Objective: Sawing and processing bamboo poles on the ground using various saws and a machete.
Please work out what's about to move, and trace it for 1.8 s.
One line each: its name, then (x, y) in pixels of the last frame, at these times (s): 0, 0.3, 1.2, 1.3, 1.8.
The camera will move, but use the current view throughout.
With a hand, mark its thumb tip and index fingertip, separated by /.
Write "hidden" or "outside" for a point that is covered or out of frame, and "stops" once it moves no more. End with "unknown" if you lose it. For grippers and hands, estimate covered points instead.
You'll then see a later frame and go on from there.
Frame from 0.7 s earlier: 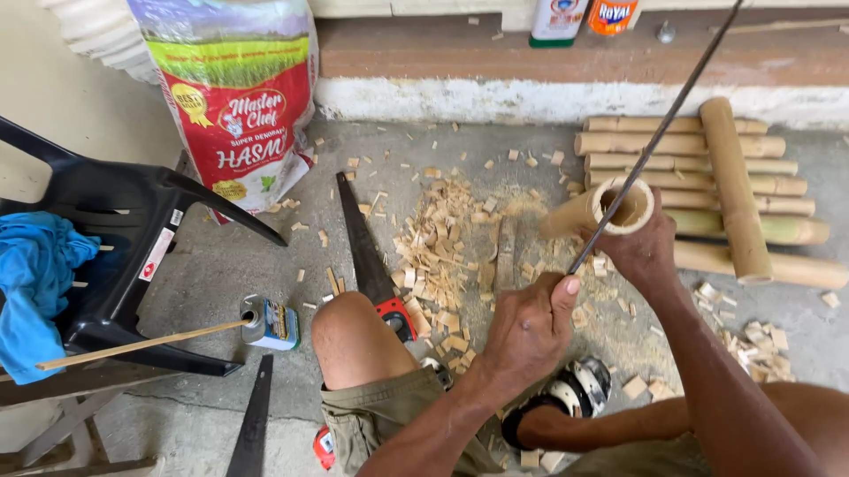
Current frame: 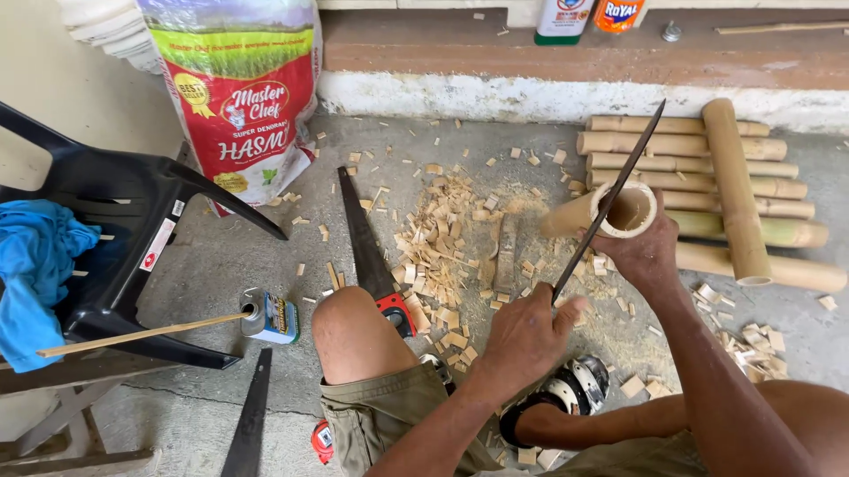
long steel machete: (590, 238) (591, 241) (601, 242) (602, 241) (612, 232)
thick hollow bamboo tube: (596, 213) (620, 215) (640, 217) (637, 216) (618, 218)
left hand: (580, 297)/(556, 319) (582, 307)/(574, 326) (567, 281)/(579, 323) (567, 283)/(578, 325) (579, 285)/(571, 305)
right hand: (580, 234)/(616, 197) (596, 237)/(629, 201) (614, 238)/(643, 210) (614, 241)/(639, 212) (597, 241)/(642, 202)

